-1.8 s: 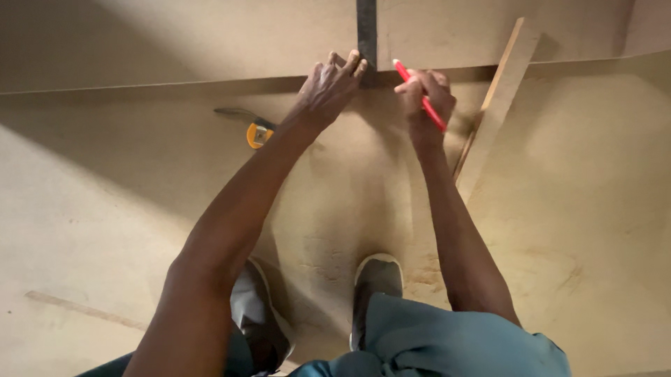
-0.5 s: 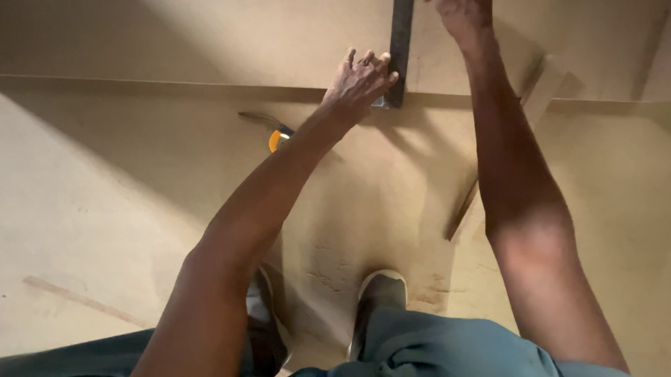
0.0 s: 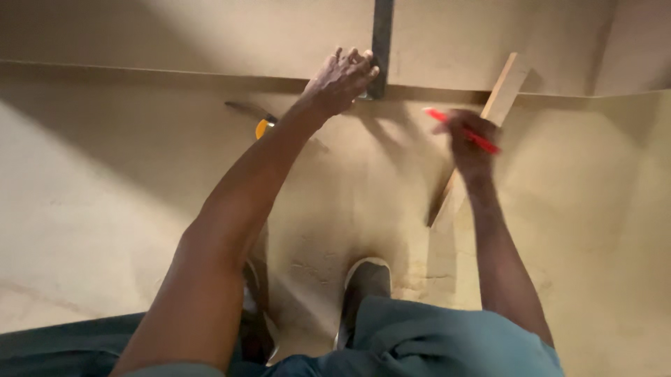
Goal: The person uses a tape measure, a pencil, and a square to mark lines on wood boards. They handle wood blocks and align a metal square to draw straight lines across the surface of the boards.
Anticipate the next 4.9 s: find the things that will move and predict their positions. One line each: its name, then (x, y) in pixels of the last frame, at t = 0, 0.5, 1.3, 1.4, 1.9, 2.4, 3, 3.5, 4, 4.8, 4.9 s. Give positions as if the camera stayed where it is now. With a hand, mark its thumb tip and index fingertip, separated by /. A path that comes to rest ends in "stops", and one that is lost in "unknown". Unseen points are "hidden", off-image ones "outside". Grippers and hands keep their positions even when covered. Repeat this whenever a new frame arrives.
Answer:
red pencil: (462, 131) (445, 156) (445, 168) (443, 169) (441, 173) (432, 204) (439, 200) (455, 202) (462, 199) (471, 185) (458, 179)
dark metal try square: (383, 44) (387, 53) (364, 54) (363, 54) (364, 53) (369, 52) (364, 58) (364, 55) (363, 54) stops
long wood block: (491, 120) (491, 120) (491, 120) (491, 120) (491, 120) (491, 120) (491, 120) (491, 120) (491, 120) (483, 131) (466, 122)
left hand: (357, 99)/(375, 65) (357, 98)/(377, 68) (336, 103)/(347, 66) (336, 99)/(347, 67) (334, 94)/(353, 70) (335, 101)/(360, 64) (334, 101)/(355, 67) (333, 102)/(356, 67) (331, 102)/(355, 67) (361, 107)/(370, 84) (405, 127)/(395, 97)
right hand: (443, 121)/(436, 120) (438, 141)/(430, 142) (439, 154)/(429, 155) (437, 155)/(427, 156) (435, 160)/(428, 154) (437, 188)/(421, 175) (436, 186)/(428, 173) (448, 183)/(447, 173) (454, 186)/(454, 175) (459, 175)/(466, 169) (450, 170)/(451, 161)

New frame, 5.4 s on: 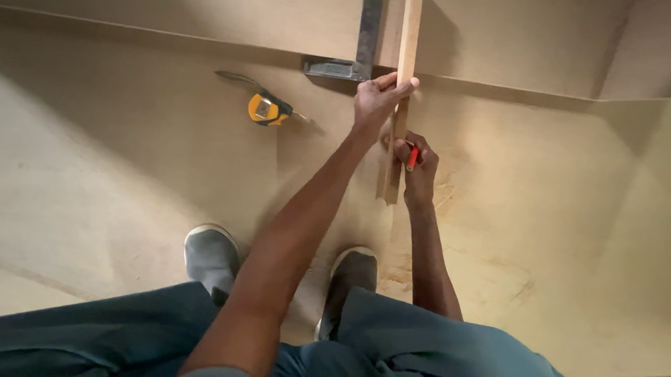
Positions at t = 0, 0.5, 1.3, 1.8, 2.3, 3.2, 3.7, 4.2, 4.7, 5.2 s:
red pencil: (413, 157) (400, 159) (398, 159) (394, 160) stops
left hand: (417, 79)/(413, 81) (408, 80)/(404, 85) (405, 79)/(405, 75) (403, 80)/(398, 74) (406, 82)/(394, 71) (405, 82)/(395, 66) (404, 84)/(398, 71) (404, 85)/(394, 71) (403, 85)/(397, 72) (403, 86)/(401, 74)
right hand: (399, 141)/(396, 136) (393, 144)/(390, 139) (389, 144)/(388, 140) (386, 145)/(386, 140) (389, 147)/(389, 142) (389, 148)/(388, 141) stops

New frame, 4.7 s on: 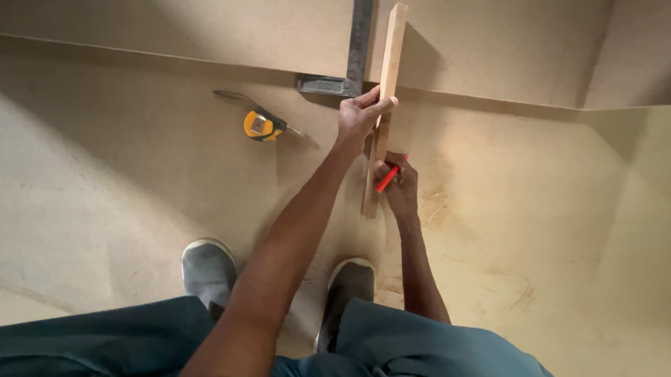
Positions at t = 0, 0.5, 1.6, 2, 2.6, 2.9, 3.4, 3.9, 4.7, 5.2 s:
red pencil: (390, 176) (390, 176) (445, 193) (459, 194) (430, 190) (426, 174) (423, 131) (412, 119) (419, 78) (424, 54)
dark metal try square: (359, 47) (359, 47) (359, 50) (367, 56) (379, 65) (379, 66) (380, 64) (380, 63) (382, 58) (384, 50)
long wood block: (385, 110) (386, 110) (466, 121) (513, 135) (505, 143) stops
left hand: (393, 99)/(388, 87) (394, 100)/(391, 88) (340, 127)/(345, 67) (347, 99)/(365, 67) (357, 104)/(376, 72) (359, 102)/(378, 70) (358, 97)/(378, 69) (357, 101)/(376, 70) (357, 91)/(379, 70) (357, 93)/(380, 69)
right hand: (380, 164)/(380, 156) (381, 164)/(379, 158) (445, 179)/(453, 174) (459, 179)/(468, 171) (426, 165)/(418, 162) (418, 148)/(413, 147) (424, 117)/(413, 113) (409, 106)/(405, 98) unknown

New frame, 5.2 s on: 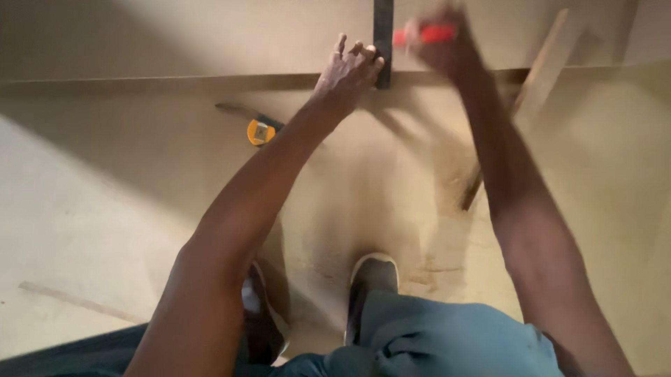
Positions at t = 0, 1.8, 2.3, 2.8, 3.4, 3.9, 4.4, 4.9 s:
red pencil: (423, 36) hidden hidden hidden (481, 183) (457, 206) (521, 173) (545, 236)
dark metal try square: (383, 37) (357, 68) (356, 66) (354, 61) (356, 65) (279, 70) (133, 142) (154, 146)
long wood block: (527, 103) (527, 103) (527, 103) (527, 103) (527, 103) (527, 103) (529, 115) (555, 184)
yellow tape measure: (261, 131) (261, 131) (261, 131) (261, 131) (261, 131) (261, 131) (261, 131) (277, 131)
left hand: (360, 86)/(380, 58) (336, 99)/(345, 82) (344, 102)/(339, 66) (336, 89)/(338, 68) (349, 110)/(349, 88) (276, 111)/(285, 95) (201, 170)/(191, 164) (290, 135)/(271, 108)

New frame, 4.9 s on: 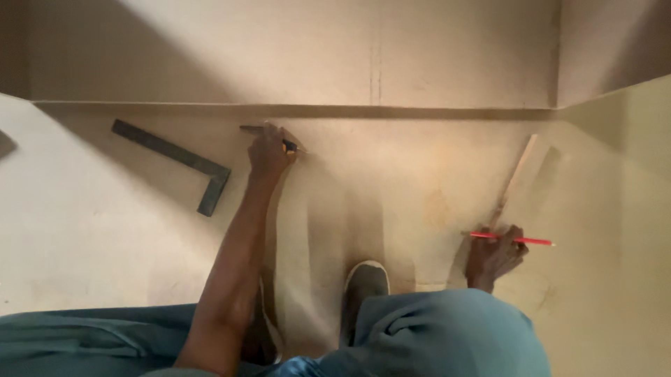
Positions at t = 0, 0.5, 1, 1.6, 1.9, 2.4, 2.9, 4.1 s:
red pencil: (512, 239) (379, 147) (505, 98) (490, 77) (507, 82) (518, 81) (525, 70) (422, 69)
long wood block: (512, 188) (497, 191) stops
yellow tape measure: (285, 147) (348, 147) (245, 94) (284, 87) (300, 85) (274, 81) (267, 84) (267, 83)
left hand: (295, 152)/(281, 130) (356, 159)/(347, 148) (260, 90)/(255, 84) (295, 87)/(296, 88) (309, 85)/(309, 86) (287, 78)/(288, 81) (288, 77)/(289, 82) (288, 77)/(286, 76)
right hand: (481, 223)/(501, 223) (365, 156)/(364, 143) (487, 105)/(487, 98) (492, 84)/(490, 69) (504, 89)/(503, 74) (512, 82)/(516, 77) (506, 79)/(512, 71) (410, 59)/(398, 61)

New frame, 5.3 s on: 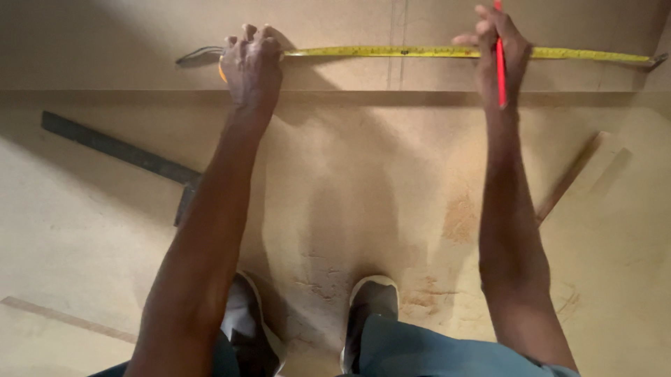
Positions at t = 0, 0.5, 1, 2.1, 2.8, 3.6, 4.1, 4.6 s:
red pencil: (500, 52) (520, 62) (516, 51) (521, 62) (517, 70) (513, 75) (475, 146) (458, 166)
yellow tape measure: (247, 63) (248, 60) (243, 50) (248, 62) (251, 70) (252, 75) (260, 156) (266, 168)
left hand: (278, 44)/(275, 41) (281, 49)/(277, 47) (267, 35)/(266, 30) (274, 39)/(271, 38) (281, 54)/(274, 48) (277, 58)/(277, 50) (284, 152)/(287, 142) (289, 164)/(294, 156)
right hand: (484, 17)/(479, 5) (507, 61)/(506, 43) (514, 38)/(511, 24) (513, 50)/(512, 29) (502, 63)/(506, 43) (498, 69)/(503, 47) (461, 145)/(463, 122) (445, 162)/(451, 143)

